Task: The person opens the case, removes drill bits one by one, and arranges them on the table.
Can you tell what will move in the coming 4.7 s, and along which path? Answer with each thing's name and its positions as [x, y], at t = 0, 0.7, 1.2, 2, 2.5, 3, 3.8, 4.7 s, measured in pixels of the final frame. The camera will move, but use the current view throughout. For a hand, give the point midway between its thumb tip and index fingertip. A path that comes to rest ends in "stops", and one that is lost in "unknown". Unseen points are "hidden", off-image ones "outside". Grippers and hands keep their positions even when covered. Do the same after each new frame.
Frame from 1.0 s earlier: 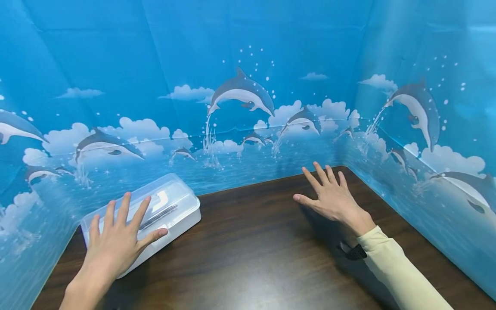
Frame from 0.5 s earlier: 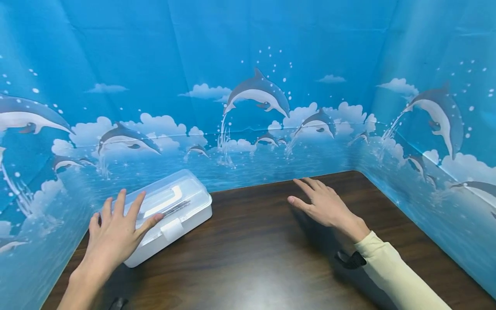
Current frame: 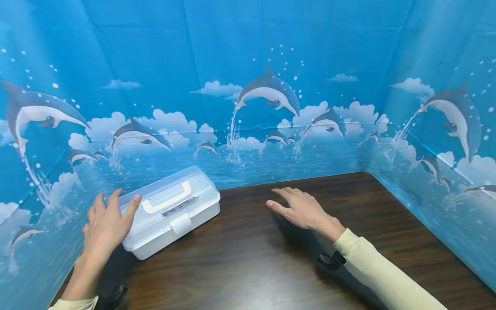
left hand: [121, 193] [113, 201] stops
right hand: [265, 197] [220, 210] [195, 224] [175, 223] [175, 224] [175, 223] [177, 223] [184, 234]

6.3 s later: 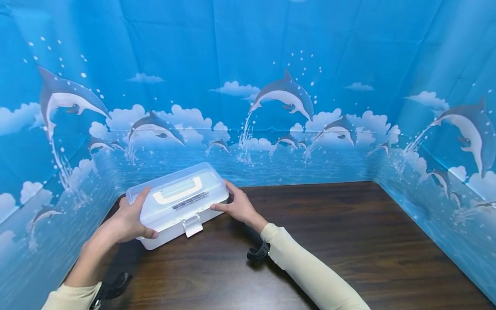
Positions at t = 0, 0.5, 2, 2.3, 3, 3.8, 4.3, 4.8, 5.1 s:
white plastic case with clear lid: [177, 205] [180, 206] [198, 223] [199, 223] [201, 233] stops
left hand: [147, 210] [146, 204] [138, 180] [139, 179] [154, 197] [157, 199] [157, 188] stops
right hand: [209, 191] [216, 186] [236, 164] [236, 169] [239, 181] [244, 190] [244, 183] [242, 171] [230, 177]

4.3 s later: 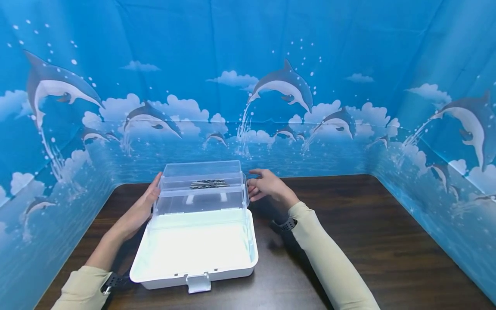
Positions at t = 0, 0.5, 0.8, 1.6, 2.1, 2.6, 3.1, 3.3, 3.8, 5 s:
black and silver twist drill bit: hidden hidden hidden hidden hidden hidden [213, 182] [213, 180] [223, 172] [282, 188]
right hand: [242, 176] [240, 164] [228, 170] [220, 183] [221, 184] [221, 184] [221, 182] [223, 179] [238, 168] [293, 185]

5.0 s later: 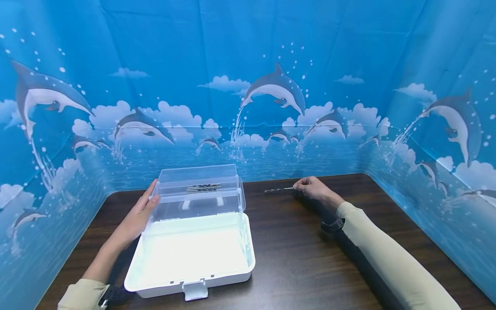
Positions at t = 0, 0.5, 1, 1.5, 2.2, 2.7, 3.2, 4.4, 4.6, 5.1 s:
thin silver drill bit: hidden hidden hidden hidden hidden hidden hidden [205, 186] [207, 186] [222, 178]
right hand: [289, 187] [289, 191] [289, 192] [283, 179] [223, 181] [212, 190] [212, 191] [213, 186] [215, 184] [232, 176]

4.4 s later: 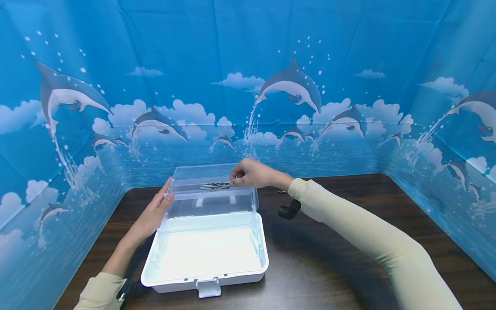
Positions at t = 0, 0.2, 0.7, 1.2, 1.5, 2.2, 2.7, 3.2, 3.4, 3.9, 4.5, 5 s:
thin silver drill bit: [219, 184] [220, 185] [236, 178] [269, 174] [285, 178] [294, 192] [293, 193] stops
right hand: [226, 184] [228, 182] [245, 174] [276, 173] [291, 177] [299, 191] [298, 193] [298, 193] [298, 193] [298, 193] [284, 177] [250, 177]

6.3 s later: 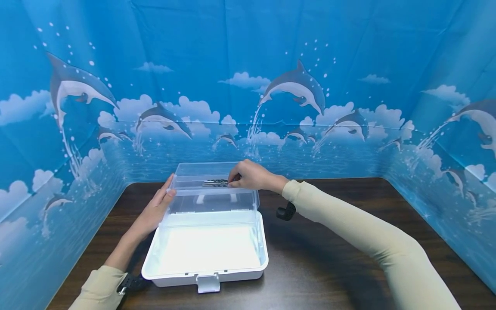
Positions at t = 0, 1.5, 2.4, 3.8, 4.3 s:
thin dark twist drill bit: [217, 183] [251, 171] [287, 183] [291, 191] [292, 191]
right hand: [222, 187] [258, 171] [293, 183] [297, 191] [298, 192]

